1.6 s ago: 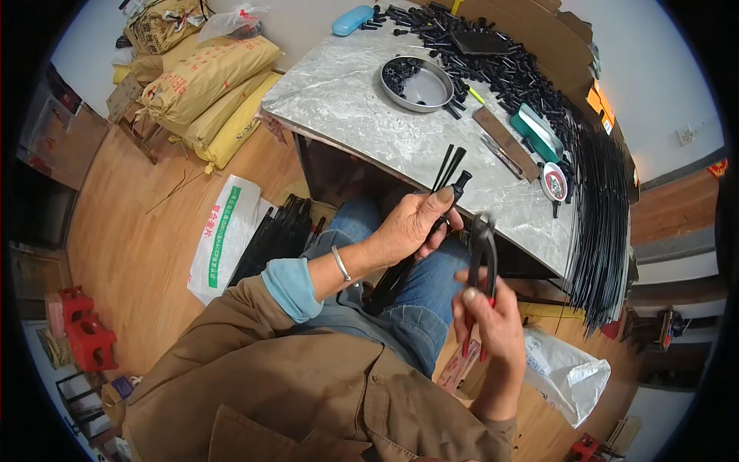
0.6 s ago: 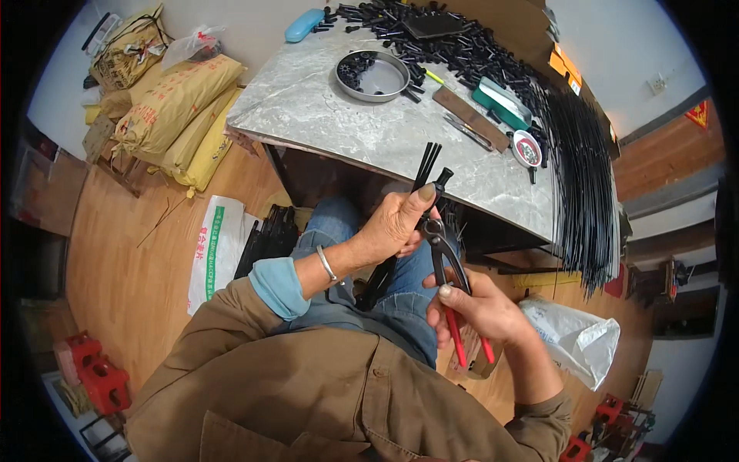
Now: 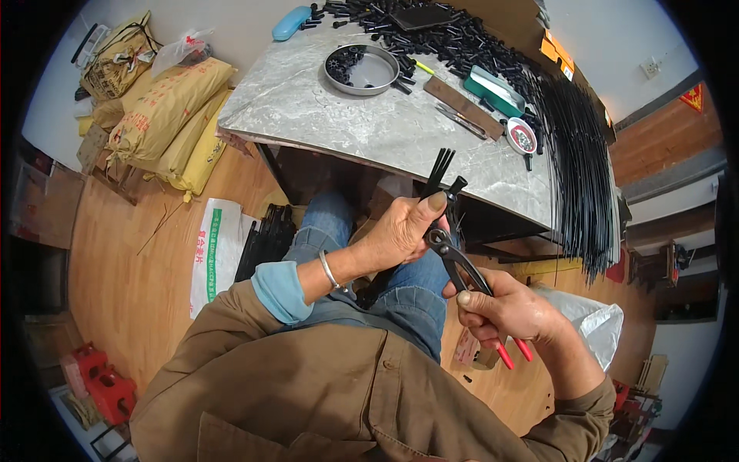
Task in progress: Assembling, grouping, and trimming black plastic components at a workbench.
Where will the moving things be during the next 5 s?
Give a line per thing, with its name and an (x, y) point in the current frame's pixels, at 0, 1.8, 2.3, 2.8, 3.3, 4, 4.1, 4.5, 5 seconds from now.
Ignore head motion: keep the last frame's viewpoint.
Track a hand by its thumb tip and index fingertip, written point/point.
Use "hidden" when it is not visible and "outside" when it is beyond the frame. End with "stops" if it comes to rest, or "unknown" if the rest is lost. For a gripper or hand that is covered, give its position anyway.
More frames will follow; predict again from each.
red-handled pincers: (471, 286) (475, 163) stops
bundle of black umbrella ribs: (418, 225) (430, 222) (403, 247) (398, 252) (390, 229) (386, 219) (389, 220) (391, 226) (398, 229)
left hand: (437, 195)/(441, 238) (469, 232)/(464, 202) (434, 195)/(418, 202) (442, 192)/(427, 211) (376, 78)/(374, 73) (392, 89)/(389, 86) (410, 113)/(411, 117) (414, 156)/(423, 161) (422, 156)/(419, 162)
right hand: (461, 297)/(451, 296) (406, 219)/(413, 216) (417, 215)/(420, 219) (418, 218)/(416, 223) (405, 205)/(405, 205) (406, 188)/(398, 191) (405, 188)/(396, 191) (403, 200)/(398, 206) (408, 201)/(404, 209)

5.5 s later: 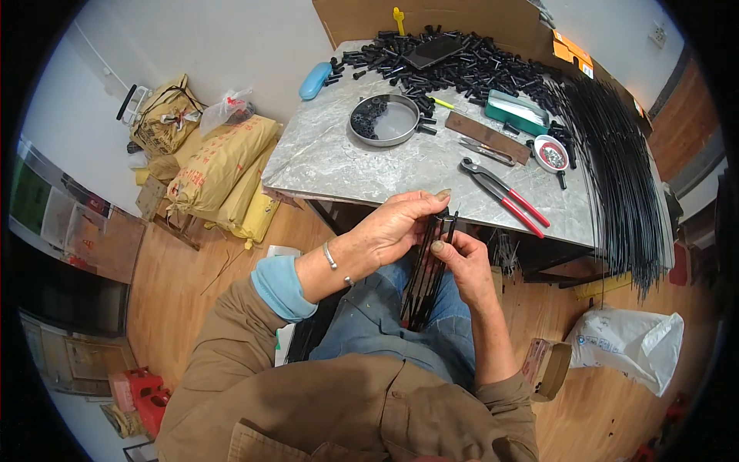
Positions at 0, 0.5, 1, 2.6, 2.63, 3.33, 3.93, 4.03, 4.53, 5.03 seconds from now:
bundle of black umbrella ribs: (427, 270) (433, 267) (433, 268) (410, 290) (410, 292) (418, 294) (406, 282) (404, 283) (413, 282) (419, 283)
small round black plastic cap: hidden (454, 206) hidden (429, 222) (428, 221) (429, 248) (418, 231) (417, 228) hidden hidden
left hand: (441, 197)/(441, 203) (449, 208)/(453, 206) (450, 214)/(455, 207) (436, 232)/(432, 220) (437, 234)/(434, 222) (442, 271)/(450, 263) (410, 217)/(426, 244) (404, 216)/(427, 248) (418, 209)/(434, 248) (431, 216)/(438, 253)
right hand: (434, 242)/(434, 250) (441, 238)/(439, 246) (450, 236)/(442, 242) (435, 238)/(437, 244) (432, 239)/(434, 246) (433, 260)/(431, 266) (452, 254)/(457, 248) (444, 242)/(451, 230) (458, 224)/(465, 232) (451, 229)/(451, 243)

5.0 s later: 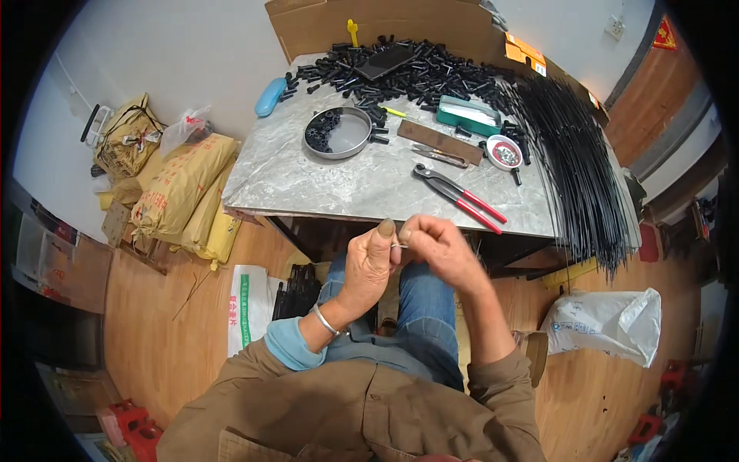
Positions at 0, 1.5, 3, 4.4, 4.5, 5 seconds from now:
red-handled pincers: (458, 194) (435, 289) (428, 307) (426, 298) (421, 291) (513, 154)
bundle of black umbrella ribs: (379, 289) (373, 272) (367, 292) (374, 298) (359, 294) (362, 269)
left hand: (383, 224)/(394, 258) (375, 223)/(399, 232) (367, 240)/(393, 269) (385, 229)/(396, 271) (381, 236)/(402, 266) (357, 215)/(392, 247)
right hand: (404, 234)/(406, 248) (432, 312)/(443, 299) (439, 345)/(448, 341) (419, 307)/(432, 329) (419, 306)/(428, 319) (512, 152)/(514, 146)

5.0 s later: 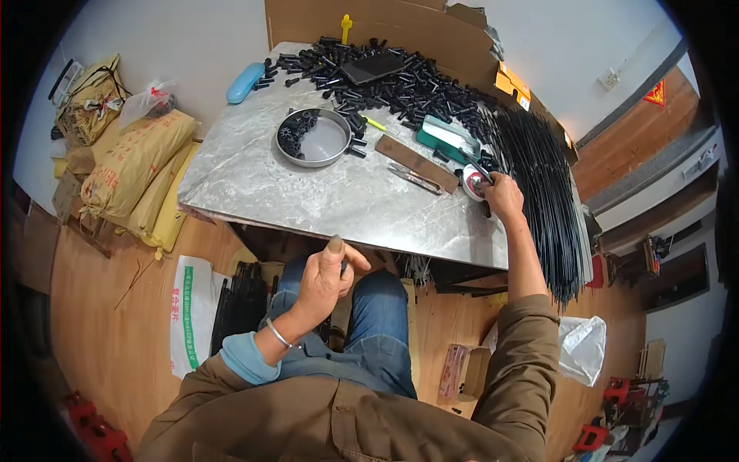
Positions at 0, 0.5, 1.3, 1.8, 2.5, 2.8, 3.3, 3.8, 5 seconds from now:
red-handled pincers: (487, 185) (481, 182) (491, 182) (496, 188) (416, 257) (410, 250) (390, 260) (388, 263) (386, 327)
bundle of black umbrella ribs: (333, 295) (334, 279) (357, 272) (357, 279) (354, 306) (355, 306) (332, 313) (331, 310) (319, 319)
left hand: (334, 239)/(363, 271) (335, 229)/(362, 266) (365, 237)/(386, 267) (373, 258)/(398, 262) (369, 291)/(386, 260) (371, 297)/(377, 255) (339, 270)/(365, 251) (341, 272)/(367, 254) (329, 249)/(357, 288)
right hand: (487, 183)/(489, 177) (479, 185)/(487, 182) (493, 185)/(498, 183) (495, 180)/(489, 183) (395, 258)/(387, 271) (385, 253)/(379, 260) (367, 268)/(360, 274) (364, 273)/(359, 274) (375, 342)/(362, 328)

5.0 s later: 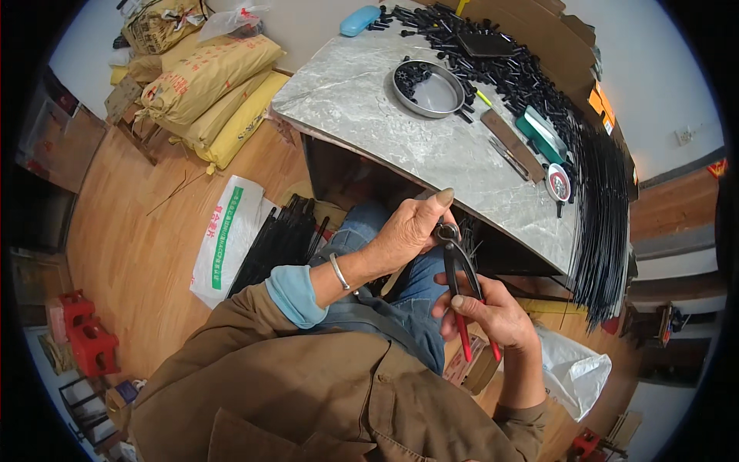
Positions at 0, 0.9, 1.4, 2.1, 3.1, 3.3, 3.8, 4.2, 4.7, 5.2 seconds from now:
red-handled pincers: (465, 286) (470, 287) (517, 199) (529, 205) (523, 215) stops
bundle of black umbrella ribs: (406, 260) (413, 255) (293, 132) (185, 161) (294, 235) (297, 215) (315, 206) hidden hidden hidden
bundle of black umbrella ribs: hidden hidden hidden hidden hidden hidden (622, 208) (642, 157) (572, 171) (582, 150)
left hand: (443, 193)/(449, 240) (448, 210)/(443, 245) outside (125, 81)/(147, 81) (289, 235)/(279, 219) (294, 226)/(285, 211) (321, 213)/(314, 204) (504, 227)/(508, 233) (588, 127)/(588, 153) (607, 135)/(598, 155)
right hand: (454, 297)/(440, 282) (458, 300)/(455, 294) (513, 208)/(526, 199) (535, 209)/(545, 198) (602, 211)/(613, 215) (609, 208)/(617, 212) (625, 202)/(625, 209) (641, 178)/(635, 183) (598, 197)/(593, 205) (613, 206)/(613, 214)

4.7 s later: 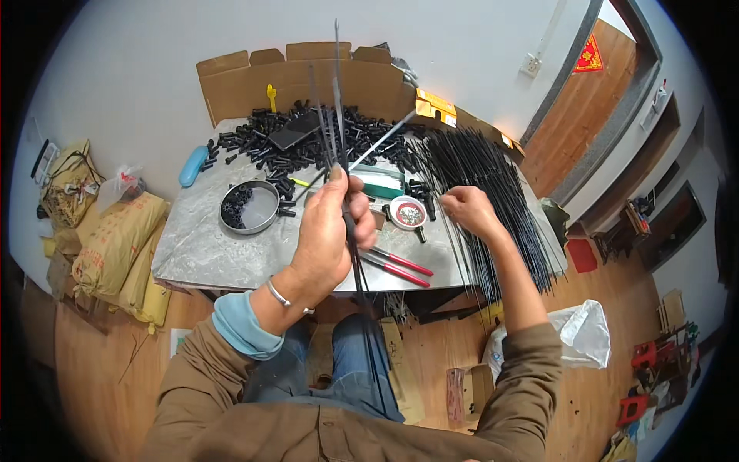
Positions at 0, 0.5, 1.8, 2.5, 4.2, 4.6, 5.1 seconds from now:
bundle of black umbrella ribs: (349, 219) (364, 187) (322, 141) (327, 161) (318, 237) (317, 251) (310, 244)
left hand: (340, 170)/(360, 190) (380, 155)/(390, 176) (334, 125)/(346, 129) (334, 135)/(341, 126) (330, 277)/(306, 219) (300, 269)/(308, 202) (333, 221)/(343, 219)
right hand: (444, 200)/(447, 209) (484, 188)/(491, 194) (325, 214)/(323, 221) (433, 175)/(417, 177) (316, 207)/(309, 209) (314, 245)/(303, 243) (376, 177)/(377, 175)

